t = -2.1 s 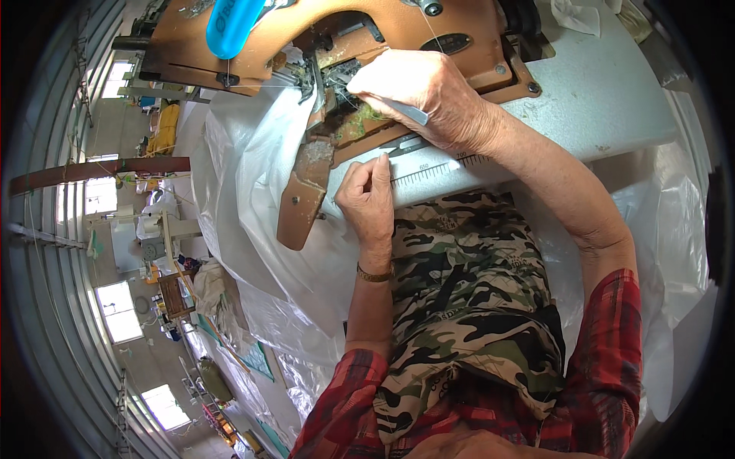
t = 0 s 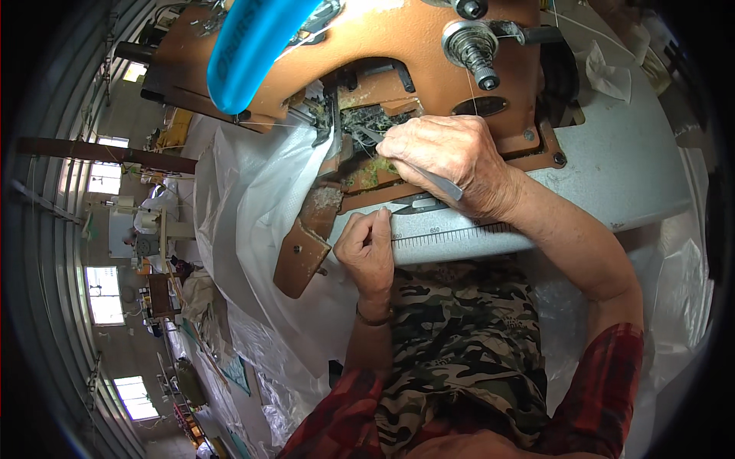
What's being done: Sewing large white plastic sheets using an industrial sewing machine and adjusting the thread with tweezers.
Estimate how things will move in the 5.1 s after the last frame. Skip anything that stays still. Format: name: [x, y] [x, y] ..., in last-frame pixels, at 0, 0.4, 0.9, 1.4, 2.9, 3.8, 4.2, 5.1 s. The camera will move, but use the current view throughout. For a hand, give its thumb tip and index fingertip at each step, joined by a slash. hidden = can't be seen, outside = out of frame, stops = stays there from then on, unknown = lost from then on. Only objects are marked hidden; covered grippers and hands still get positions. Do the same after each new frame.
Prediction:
metal tweezers: [411, 164] [412, 165] [409, 159] [410, 156] [419, 138] stops
right hand: [394, 162]/[389, 150] [393, 160]/[388, 149] [394, 160]/[387, 146] [397, 156]/[386, 141] [399, 145]/[390, 135] [401, 145]/[393, 136] stops

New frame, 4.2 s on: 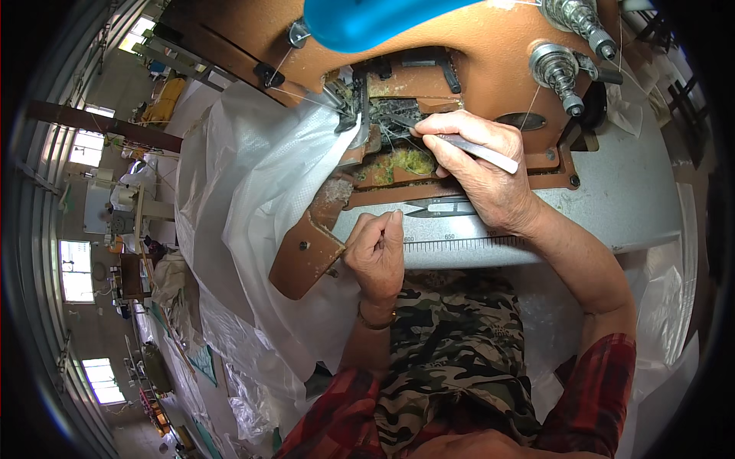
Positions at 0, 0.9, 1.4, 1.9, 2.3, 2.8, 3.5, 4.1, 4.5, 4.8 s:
metal tweezers: [455, 140] [458, 140] [454, 139] [448, 139] [447, 138] [449, 141] [445, 144] [447, 144] [443, 142] [440, 144]

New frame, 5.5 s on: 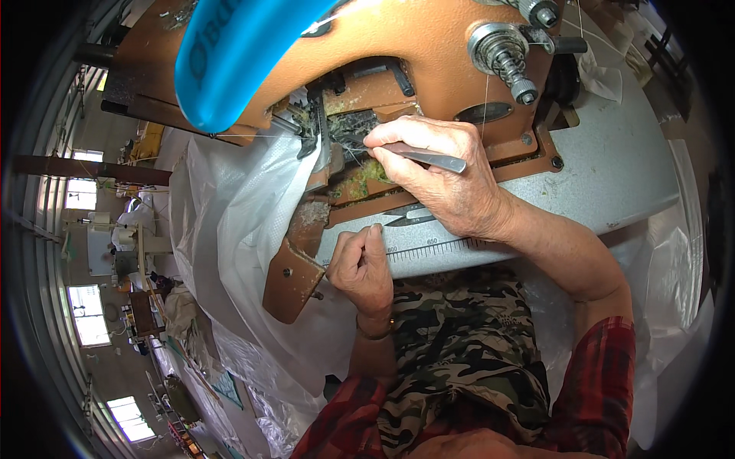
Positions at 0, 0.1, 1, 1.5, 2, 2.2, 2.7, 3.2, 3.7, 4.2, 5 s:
metal tweezers: [409, 153] [409, 154] [410, 151] [408, 150] [406, 153] [409, 147] [394, 147] [392, 147] [396, 149] [407, 151] [431, 169]
white sewing thread: [356, 155] [356, 155] [356, 155] [356, 154] [355, 154] [355, 154] [352, 155] [351, 152] [352, 153] [352, 149] [338, 120]
right hand: [385, 162]/[379, 147] [385, 161]/[379, 146] [383, 161]/[377, 145] [383, 157]/[372, 140] [381, 160]/[375, 143] [388, 158]/[378, 140] [377, 158]/[369, 142] [374, 160]/[368, 145] [377, 160]/[375, 145] [378, 156]/[370, 137] [411, 178]/[405, 147]

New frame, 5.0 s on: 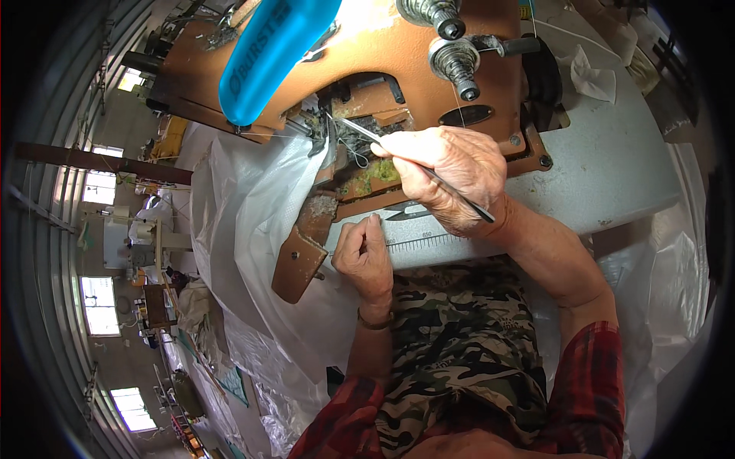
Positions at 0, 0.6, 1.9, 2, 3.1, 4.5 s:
metal tweezers: [413, 164] [427, 164] [405, 184] [405, 183] [405, 212] [416, 187]
white sewing thread: [335, 124] [321, 115] [292, 161] [292, 159] [348, 124] [367, 132]
left hand: [375, 218]/[373, 219] [365, 156]/[357, 125] [297, 170]/[294, 117] [297, 169]/[295, 117] [332, 137]/[342, 101] [406, 197]/[390, 169]
right hand: [397, 172]/[390, 145] [408, 178]/[401, 153] [391, 178]/[394, 169] [389, 179]/[392, 168] [387, 213]/[394, 202] [395, 180]/[402, 163]

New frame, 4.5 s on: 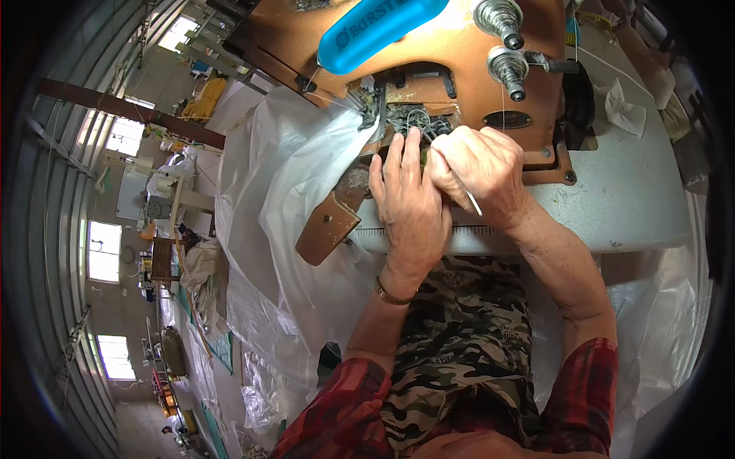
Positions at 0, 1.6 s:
metal tweezers: [455, 176] [634, 157]
left hand: [442, 185]/[432, 157] [432, 197]/[422, 174]
right hand: [437, 165]/[446, 152] [635, 185]/[631, 166]

